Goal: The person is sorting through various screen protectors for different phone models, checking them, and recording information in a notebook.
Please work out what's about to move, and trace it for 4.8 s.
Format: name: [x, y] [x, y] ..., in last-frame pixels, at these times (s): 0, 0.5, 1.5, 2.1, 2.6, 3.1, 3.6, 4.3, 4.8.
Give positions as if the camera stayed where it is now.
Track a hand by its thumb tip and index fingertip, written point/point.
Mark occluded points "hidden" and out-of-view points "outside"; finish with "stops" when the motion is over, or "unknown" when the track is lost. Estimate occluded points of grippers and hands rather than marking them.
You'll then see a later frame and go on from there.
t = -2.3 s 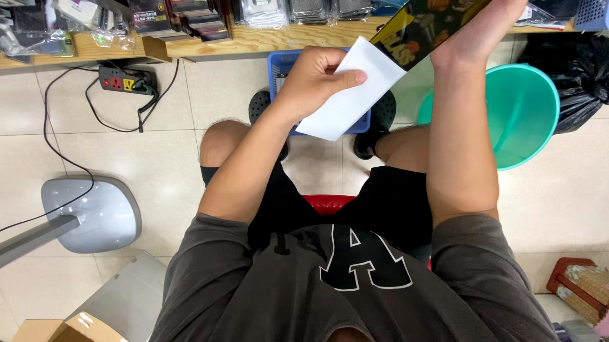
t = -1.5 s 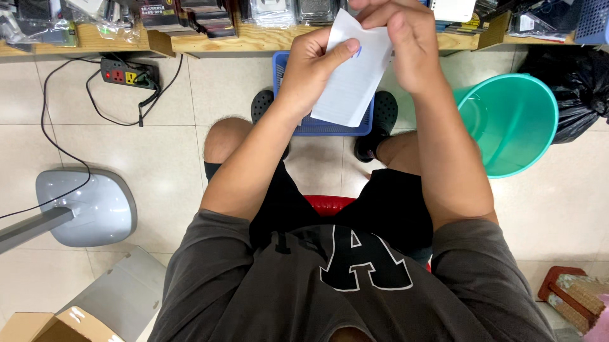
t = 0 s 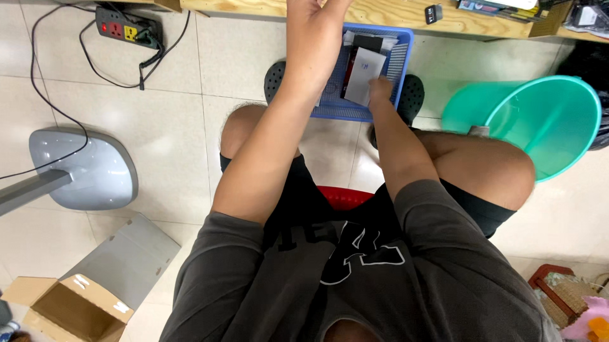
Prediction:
white paper sleeve with small blue mark: [364, 76] [356, 98] stops
white paper sleeve marked XS 11 Pro 80: hidden hidden outside [388, 1] [377, 12] [424, 105] [435, 126] [389, 124] [387, 120]
dark screen protector with white backing: hidden hidden hidden hidden hidden [476, 44] [565, 25] [434, 51] [428, 46]
left hand: outside/[329, 3] outside outside outside outside [422, 75]/[467, 86] [442, 103]/[480, 111] [400, 43]/[457, 55] [395, 42]/[443, 45]
right hand: [366, 83]/[371, 82] [319, 88]/[330, 85] outside [377, 60]/[378, 53] [383, 67]/[377, 63] [516, 59]/outside outside outside [469, 62]/outside

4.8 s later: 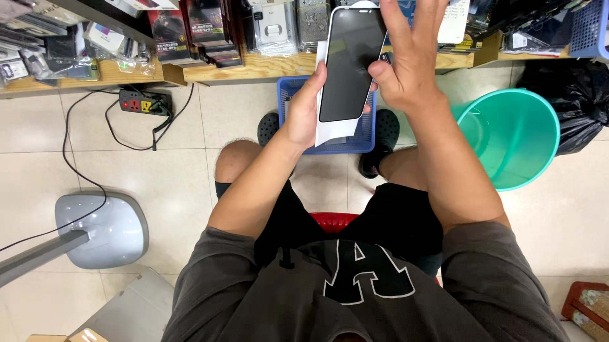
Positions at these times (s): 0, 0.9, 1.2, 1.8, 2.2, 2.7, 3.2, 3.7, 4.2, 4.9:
white paper sleeve marked XS 11 Pro 80: [335, 126] [299, 103] [308, 107] [325, 122] [305, 115] [296, 105] [305, 109] [335, 122] [359, 60] [313, 60]
dark screen protector with white backing: [351, 65] [297, 43] [306, 47] [338, 61] [310, 50] [287, 45] [309, 51] [349, 63] [376, 31] [408, 52]
left hand: [323, 65]/[365, 63] [264, 35]/[318, 26] [277, 37]/[325, 25] [322, 60]/[356, 46] [283, 44]/[312, 32] [252, 39]/[299, 24] [281, 43]/[323, 23] [329, 65]/[352, 44] [356, 73]/[365, 32] [297, 39]/[319, 29]
right hand: [376, 68]/outside [321, 124]/[298, 70] [338, 110]/[324, 50] [334, 102]/[325, 35] [306, 134]/[288, 84] [307, 133]/[288, 81] [309, 132]/[293, 78] [353, 73]/outside [368, 55]/outside [466, 5]/[393, 9]

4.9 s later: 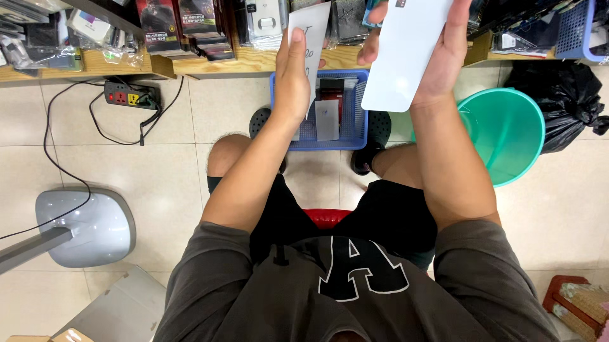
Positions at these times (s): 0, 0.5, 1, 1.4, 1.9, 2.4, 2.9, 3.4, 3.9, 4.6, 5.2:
white paper sleeve marked XS 11 Pro 80: [310, 55] [318, 58] [321, 60] [324, 61] [343, 46] [361, 58] [357, 73] [343, 87] [341, 88] [335, 81] [329, 82]
dark screen protector with white backing: [406, 49] [408, 55] [411, 54] [404, 48] [430, 34] [423, 32] [410, 36] [380, 27] [367, 38] hidden hidden
left hand: [295, 33]/[317, 24] [300, 35]/[326, 22] [303, 33]/[327, 13] [309, 35]/[329, 13] [341, 50]/[344, 47] [353, 64]/[358, 61] [363, 69]/[363, 65] [357, 63]/[337, 80] [355, 61]/[348, 73] [341, 49]/[343, 52] [274, 29]/[269, 41]
right hand: [464, 4]/[392, 5] [476, 15]/[396, 19] [467, 4]/[406, 6] [461, 3]/outside outside outside/[437, 3] [435, 11]/outside [423, 4]/[421, 10] [400, 36]/[388, 14] [371, 60]/[350, 41] [347, 51]/[343, 47]

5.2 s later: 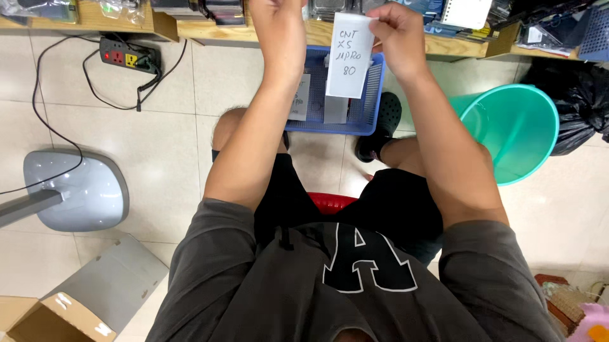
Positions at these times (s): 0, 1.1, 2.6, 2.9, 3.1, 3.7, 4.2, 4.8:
white paper sleeve marked XS 11 Pro 80: [349, 56] [336, 107] stops
white paper sleeve marked XS 11 Pro 100: [299, 98] [295, 90] [304, 36] [389, 31] [463, 15] outside [362, 14] [411, 62]
left hand: outside [402, 159]/[416, 164] [361, 310]/[384, 276] [367, 162]/[429, 132] [365, 73]/[395, 41] outside/[275, 25] outside [374, 46]/[396, 49]
right hand: [372, 24]/[367, 18] [297, 105]/[300, 93] [315, 39]/[319, 37] [387, 7]/[399, 1] outside outside [365, 25]/[383, 20] [420, 7]/[419, 14]

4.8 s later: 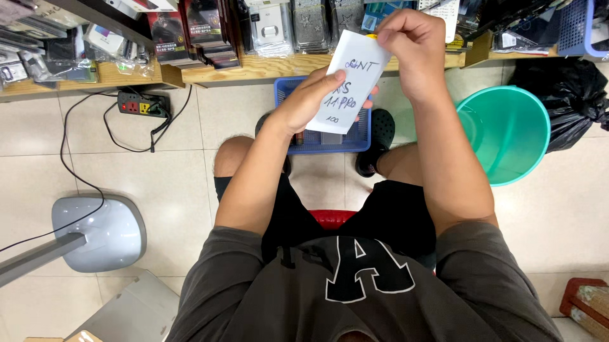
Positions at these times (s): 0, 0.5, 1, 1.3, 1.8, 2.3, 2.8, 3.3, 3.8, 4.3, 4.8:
white paper sleeve marked XS 11 Pro 100: [348, 83] [360, 96] [366, 107] [363, 110] [350, 136] [340, 126] [332, 116] [309, 18] [267, 14] [260, 16] [292, 20]
yellow tiger-print glass screen protector: [372, 36] [388, 36] [415, 32] [474, 31] [366, 75] [347, 70] [340, 68] [319, 74] [297, 64] [293, 62] [317, 71]
left hand: [344, 73]/[367, 73] [350, 80]/[381, 86] [358, 91]/[387, 100] [359, 94]/[384, 110] [337, 68]/[389, 79] [323, 62]/[368, 59] [318, 61]/[357, 68] [293, 48]/[326, 33] [261, 39]/[301, 25] [257, 32]/[298, 18] [278, 46]/[313, 33]
right hand: [381, 36]/[381, 42] [430, 4]/[376, 1] outside/[405, 3] outside/[419, 3] [414, 2]/[364, 20] [407, 44]/outside [353, 73]/[347, 10] [315, 114]/[296, 57] [303, 143]/[278, 95] [311, 137]/[282, 85] [321, 87]/[321, 15]

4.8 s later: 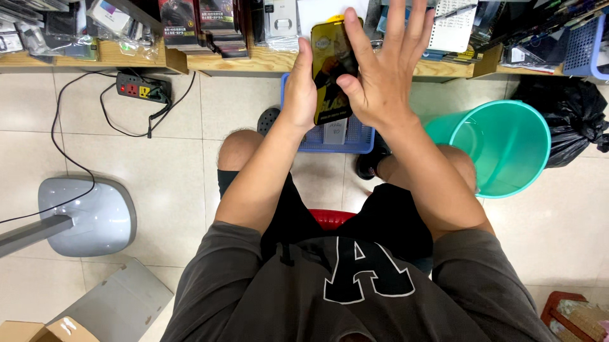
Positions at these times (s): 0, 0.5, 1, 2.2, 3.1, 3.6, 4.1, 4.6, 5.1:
white paper sleeve marked XS 11 Pro 100: [316, 15] hidden hidden [296, 12] [322, 34] [322, 36] [320, 39] stops
yellow tiger-print glass screen protector: [336, 70] [297, 49] [320, 54] [328, 49] [417, 30] [411, 31] stops
left hand: [300, 41]/[335, 31] [252, 19]/[305, 9] [281, 24]/[326, 14] [298, 27]/[333, 12] [317, 25]/[311, 48] [319, 26]/[314, 45] [319, 26]/[305, 53] [320, 27]/[311, 49] [321, 27]/[311, 49]
right hand: [340, 86]/[346, 13] [317, 128]/[302, 73] [322, 112]/[316, 49] [313, 87]/[349, 32] [441, 36]/[396, 1] [437, 40]/[389, 31] [436, 35]/[392, 27] [437, 33]/[392, 24] [436, 29]/[395, 22]

